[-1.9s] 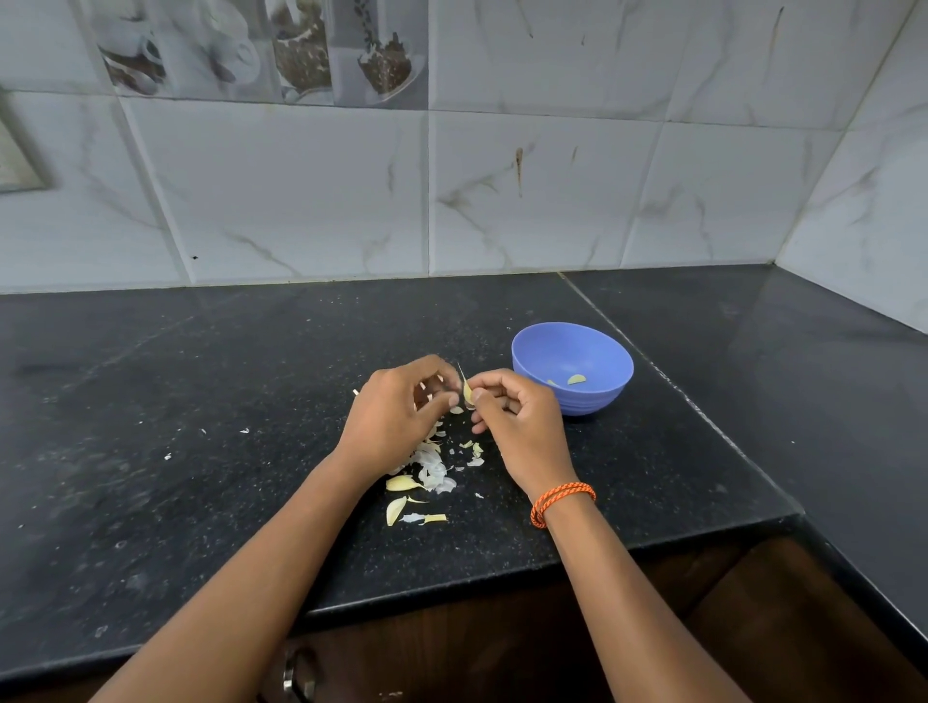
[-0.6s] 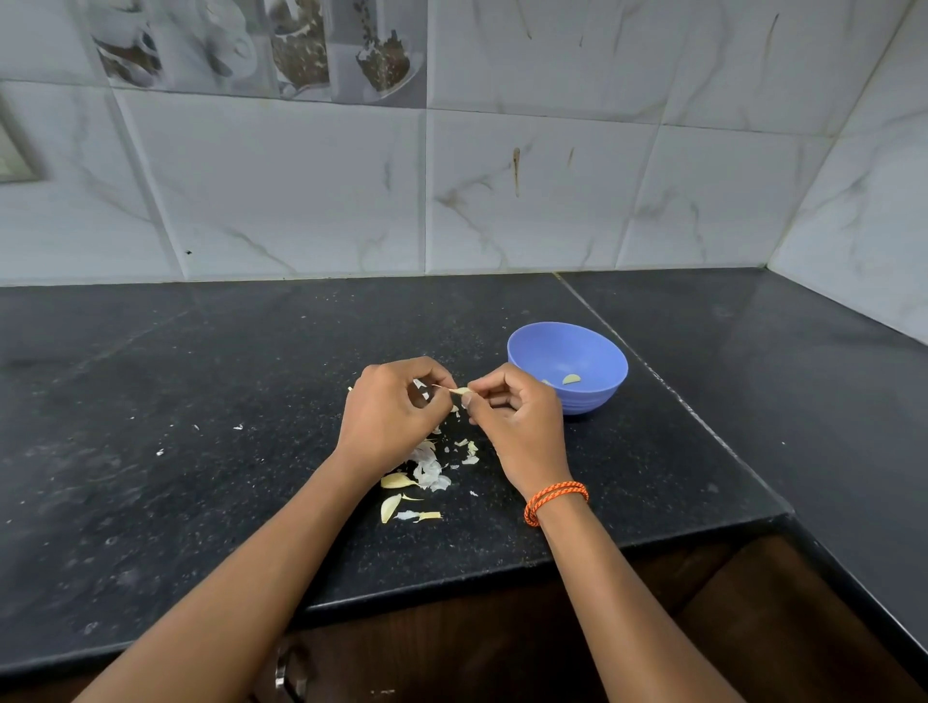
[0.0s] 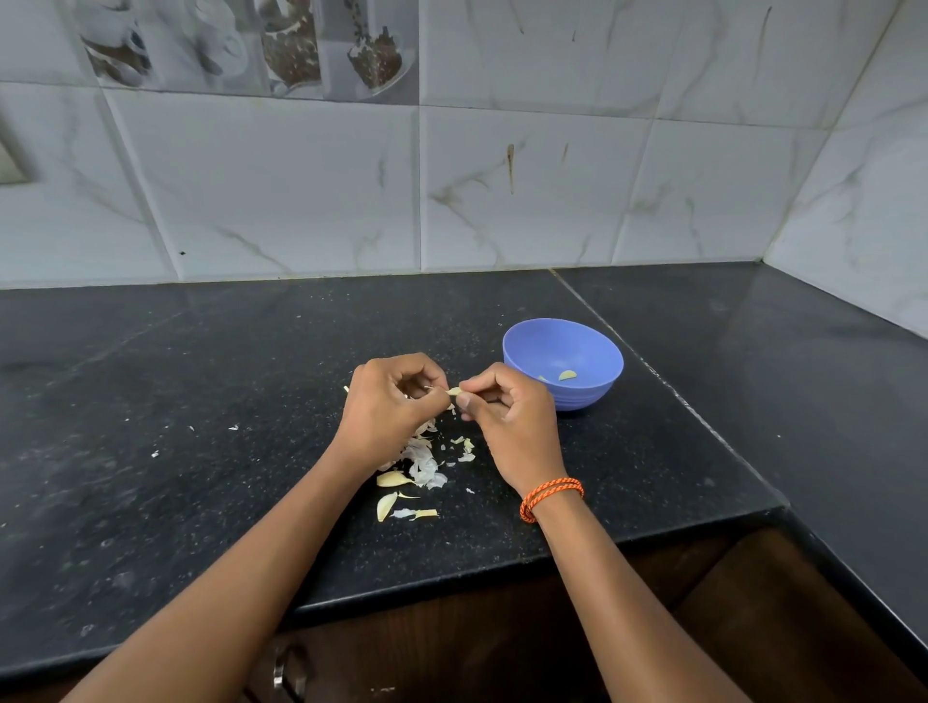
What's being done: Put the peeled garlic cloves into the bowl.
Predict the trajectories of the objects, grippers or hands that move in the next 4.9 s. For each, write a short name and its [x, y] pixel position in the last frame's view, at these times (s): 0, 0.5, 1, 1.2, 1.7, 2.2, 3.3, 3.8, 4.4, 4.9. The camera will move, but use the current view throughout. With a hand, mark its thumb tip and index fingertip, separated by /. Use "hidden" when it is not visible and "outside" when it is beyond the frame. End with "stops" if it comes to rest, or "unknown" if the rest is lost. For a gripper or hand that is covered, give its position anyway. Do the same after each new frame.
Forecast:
left hand: [440, 394]/[444, 398] [441, 390]/[445, 394] [436, 382]/[442, 383] [442, 391]/[454, 388] [442, 391]/[445, 399] [438, 394]/[442, 403] [414, 378]/[420, 388] [432, 376]/[433, 390] [430, 367]/[430, 392] [434, 384]/[427, 391]

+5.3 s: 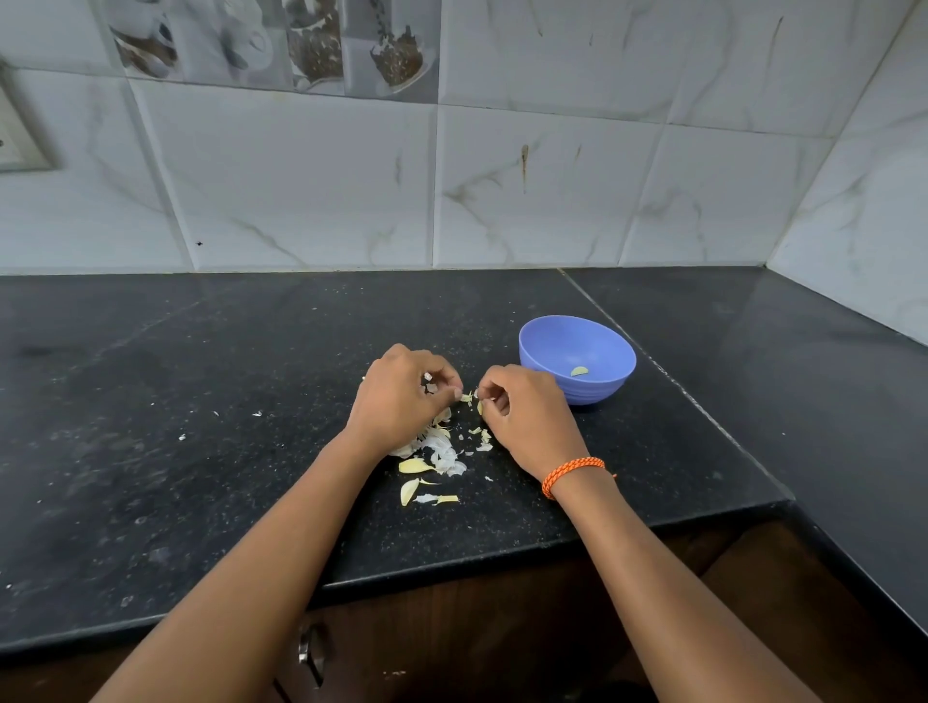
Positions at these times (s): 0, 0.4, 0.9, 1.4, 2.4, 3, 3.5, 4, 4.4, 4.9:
left hand: [457, 390]/[457, 393] [457, 392]/[457, 396] [454, 378]/[454, 382] [452, 380]/[456, 374] [474, 377]/[478, 368] [472, 372]/[473, 369] [474, 375]/[479, 379] [465, 373]/[470, 369] [466, 380]/[481, 366] [471, 378]/[476, 375]
right hand: [489, 401]/[482, 403] [486, 403]/[483, 410] [487, 399]/[477, 408] [496, 377]/[489, 383] [487, 377]/[475, 371] [488, 371]/[483, 367] [489, 368]/[477, 381] [498, 366]/[481, 367] [494, 370]/[492, 367] [486, 371]/[488, 361]

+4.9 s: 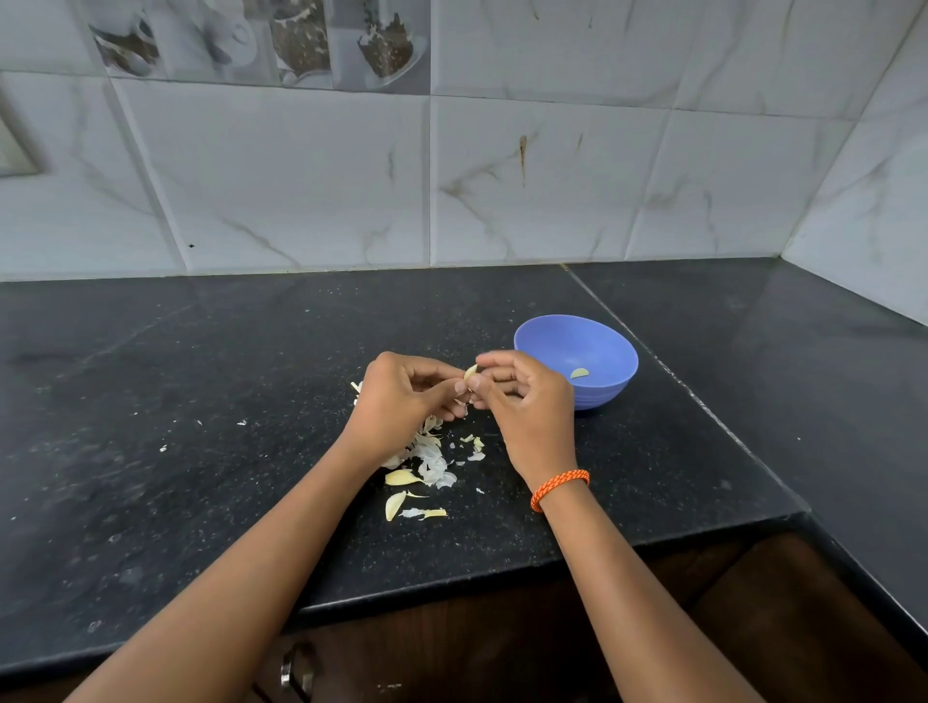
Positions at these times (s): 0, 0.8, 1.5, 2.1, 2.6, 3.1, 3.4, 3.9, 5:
garlic clove: [470, 373] [465, 381] [460, 388] [462, 368] [448, 369] [453, 362] [460, 374] stops
left hand: [462, 383]/[467, 380] [457, 368]/[464, 394] [458, 367]/[471, 383] [451, 377]/[471, 365] [436, 368]/[454, 361] [438, 366]/[455, 359] [444, 372]/[460, 367] [461, 381]/[464, 366] [457, 380]/[457, 381]
right hand: [477, 377]/[480, 365] [464, 374]/[465, 387] [465, 375]/[467, 390] [482, 369]/[478, 382] [503, 361]/[485, 371] [466, 395]/[467, 392] [466, 382]/[460, 359] [468, 379]/[467, 371] [478, 377]/[469, 361]

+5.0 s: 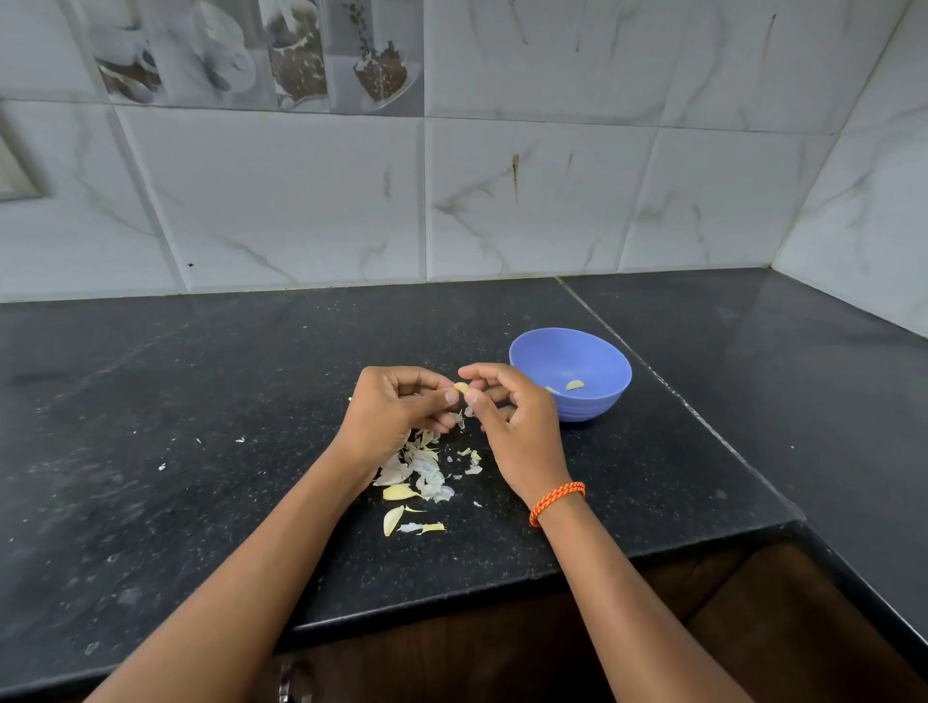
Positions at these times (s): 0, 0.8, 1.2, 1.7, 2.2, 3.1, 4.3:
left hand: [453, 394]/[453, 395] [438, 397]/[443, 401] [452, 400]/[455, 409] [461, 397]/[465, 390] [457, 392]/[459, 390] [449, 399]/[458, 415] [462, 399]/[472, 391]
right hand: [474, 391]/[465, 376] [482, 388]/[474, 381] [483, 393]/[474, 382] [482, 393]/[477, 384] [471, 393]/[469, 388] [470, 404]/[468, 397] [478, 392]/[480, 390]

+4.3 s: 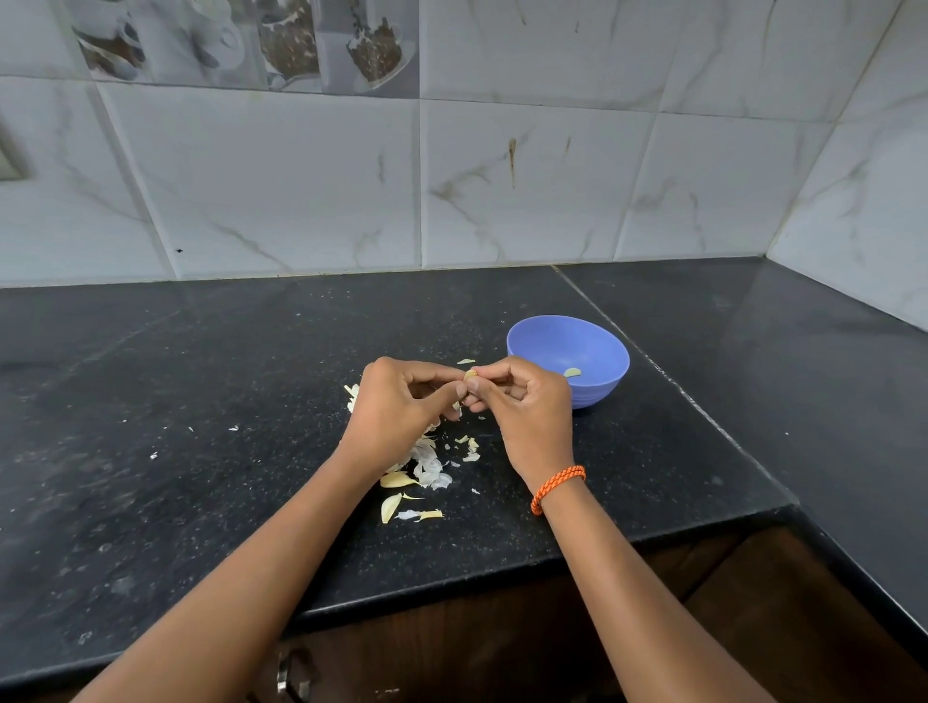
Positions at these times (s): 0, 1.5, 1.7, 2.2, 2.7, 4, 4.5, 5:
left hand: [460, 386]/[470, 378] [456, 370]/[452, 366] [453, 368]/[451, 370] [454, 371]/[456, 380] [451, 388]/[457, 387] [442, 375]/[451, 375] [452, 371]/[454, 373] [442, 380]/[448, 389]
right hand: [476, 379]/[477, 377] [473, 373]/[469, 368] [468, 377]/[465, 357] [473, 378]/[470, 367] [490, 367]/[479, 348] [470, 379]/[472, 368] [459, 385]/[467, 373] [453, 387]/[465, 378]

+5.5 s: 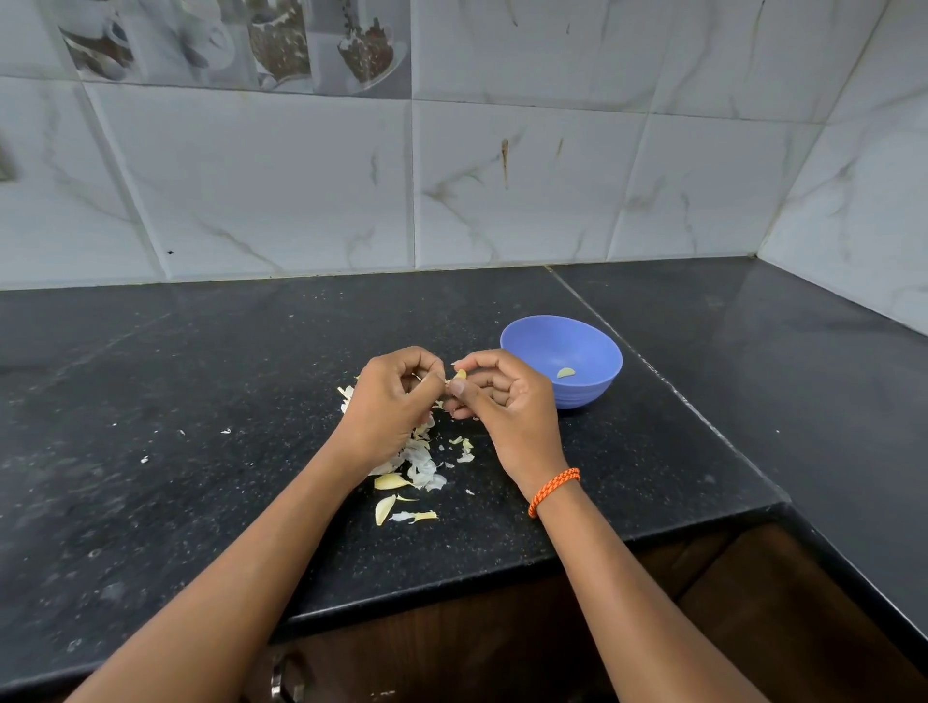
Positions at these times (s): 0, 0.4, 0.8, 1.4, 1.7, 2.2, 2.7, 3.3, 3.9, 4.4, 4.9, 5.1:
left hand: [436, 374]/[439, 389] [423, 368]/[428, 385] [438, 389]/[453, 396] [431, 385]/[448, 397] [438, 385]/[447, 394] [443, 381]/[436, 399] [449, 376]/[453, 376] [451, 380]/[447, 378] [446, 378]/[452, 373] [449, 388]/[450, 382] stops
right hand: [457, 382]/[462, 371] [479, 368]/[477, 363] [485, 369]/[476, 359] [478, 375]/[468, 364] [480, 375]/[461, 361] [474, 376]/[469, 367] [465, 382]/[470, 378] [460, 381]/[459, 375] [467, 380]/[465, 376] stops

